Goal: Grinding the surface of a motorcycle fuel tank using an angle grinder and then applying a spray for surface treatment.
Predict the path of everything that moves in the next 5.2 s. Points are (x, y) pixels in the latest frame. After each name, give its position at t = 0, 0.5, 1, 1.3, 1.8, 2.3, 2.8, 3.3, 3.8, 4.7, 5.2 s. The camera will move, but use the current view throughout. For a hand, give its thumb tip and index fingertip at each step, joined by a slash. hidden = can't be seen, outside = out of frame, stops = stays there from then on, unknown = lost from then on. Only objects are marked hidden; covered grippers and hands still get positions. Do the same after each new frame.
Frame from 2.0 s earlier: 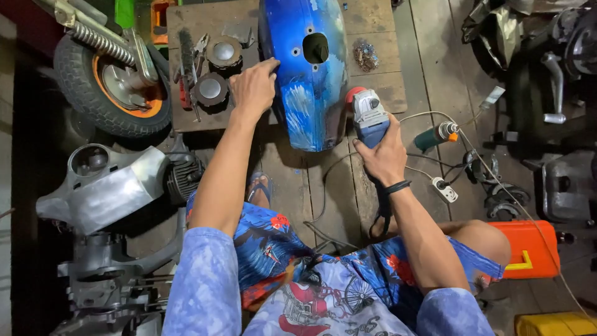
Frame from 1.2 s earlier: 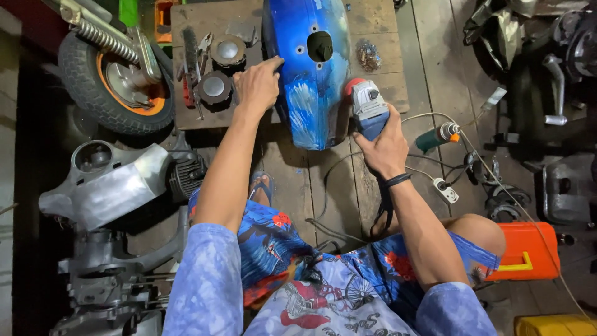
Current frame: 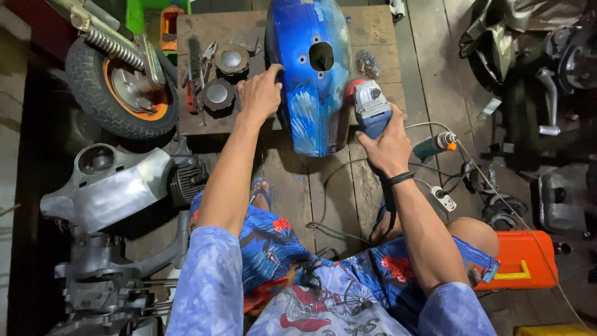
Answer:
blue and silver angle grinder: (374, 116) (375, 114) (376, 111) (377, 109) (380, 111) (380, 112) (380, 107) (383, 107) (387, 104) stops
right hand: (359, 133)/(388, 104) (359, 133)/(390, 104) (360, 130)/(391, 102) (361, 127)/(391, 101) (363, 130)/(394, 104) (363, 130)/(394, 105) (364, 126)/(394, 100) (369, 123)/(397, 99) (370, 121)/(400, 96) stops

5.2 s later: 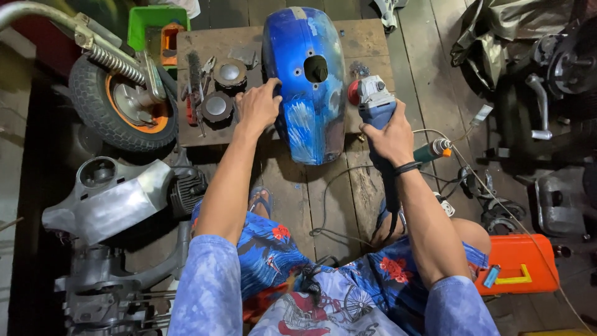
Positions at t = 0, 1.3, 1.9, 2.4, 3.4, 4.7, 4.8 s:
blue and silver angle grinder: (378, 108) (365, 108) (365, 105) (363, 107) (357, 116) (363, 102) (363, 101)
right hand: (362, 126)/(391, 101) (351, 127)/(378, 98) (354, 126)/(379, 98) (352, 128)/(376, 99) (344, 136)/(370, 105) (350, 121)/(377, 95) (350, 121)/(376, 94)

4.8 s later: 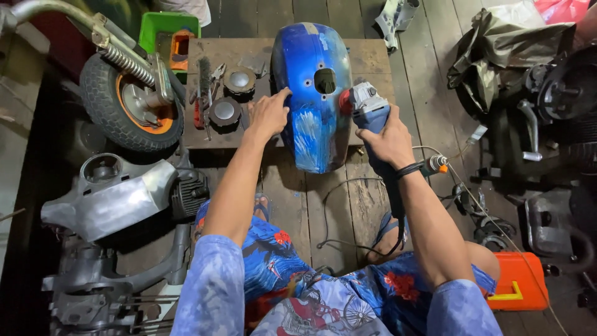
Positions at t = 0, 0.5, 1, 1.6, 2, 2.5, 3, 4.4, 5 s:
blue and silver angle grinder: (372, 114) (373, 112) (373, 111) (375, 114) (376, 116) (378, 114) (379, 115) (360, 140) (366, 153)
right hand: (359, 132)/(385, 108) (360, 130)/(385, 107) (360, 130)/(386, 106) (361, 132)/(388, 108) (363, 132)/(389, 110) (365, 130)/(391, 108) (366, 130)/(392, 109) (349, 161)/(374, 132) (355, 171)/(380, 146)

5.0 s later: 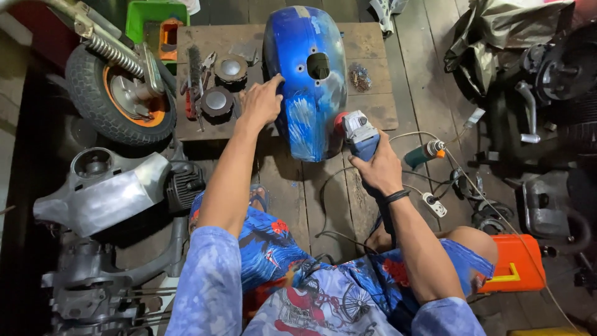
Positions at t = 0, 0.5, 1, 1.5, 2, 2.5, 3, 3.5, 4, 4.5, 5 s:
left hand: (279, 98)/(280, 78) (278, 99)/(281, 80) (278, 101)/(281, 80) (280, 100)/(282, 80) (280, 100)/(281, 80) (280, 100)/(281, 80) (278, 99)/(280, 78) (278, 99)/(279, 79) (280, 99)/(282, 79) (281, 100)/(283, 78) (357, 160)/(342, 150)

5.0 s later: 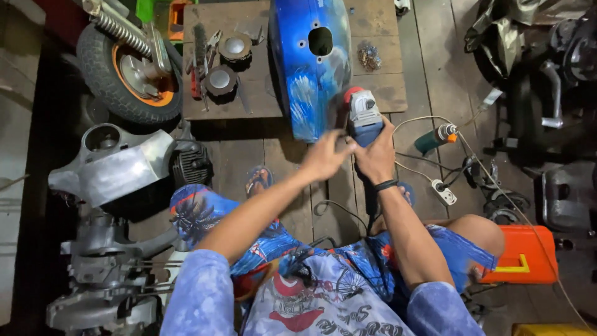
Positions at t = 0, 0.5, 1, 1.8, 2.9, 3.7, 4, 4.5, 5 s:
blue and silver angle grinder: (367, 122) (364, 118) (366, 114) (356, 115) (355, 116) (356, 113) (354, 111) (355, 108) (357, 105)
left hand: (355, 144)/(343, 134) (364, 135)/(342, 126) (364, 134)/(344, 123) (356, 134)/(335, 125) (354, 134)/(333, 126) (355, 130)/(334, 123) (356, 129)/(335, 122) (358, 126)/(336, 119) (360, 123)/(338, 116)
right hand: (348, 139)/(382, 117) (343, 134)/(379, 111) (346, 131)/(380, 110) (338, 132)/(370, 109) (338, 135)/(369, 111) (339, 132)/(369, 105) (337, 130)/(368, 104) (338, 127)/(369, 100) (340, 124)/(370, 97)

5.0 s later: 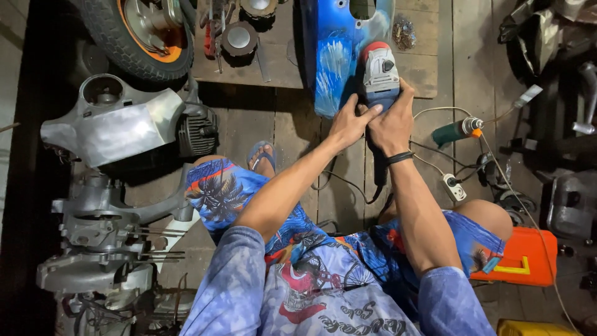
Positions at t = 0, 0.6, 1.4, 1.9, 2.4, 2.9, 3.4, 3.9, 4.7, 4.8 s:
blue and silver angle grinder: (382, 87) (384, 81) (388, 74) (392, 73) (394, 73) (388, 71) (388, 67) (389, 64) (388, 56) (388, 55)
left hand: (383, 107)/(357, 97) (386, 101)/(360, 92) (390, 95)/(363, 86) (391, 94)/(365, 86) (395, 94)/(368, 86) (390, 93)/(363, 86) (393, 89)/(366, 81) (394, 83)/(366, 77) (393, 76)/(365, 74) (392, 76)/(365, 73)
right hand: (361, 106)/(399, 80) (365, 101)/(401, 74) (368, 96)/(405, 68) (370, 94)/(409, 68) (372, 93)/(411, 68) (368, 94)/(404, 65) (370, 90)/(405, 61) (369, 87)/(406, 57) (369, 82)/(405, 49) (369, 79)/(404, 48)

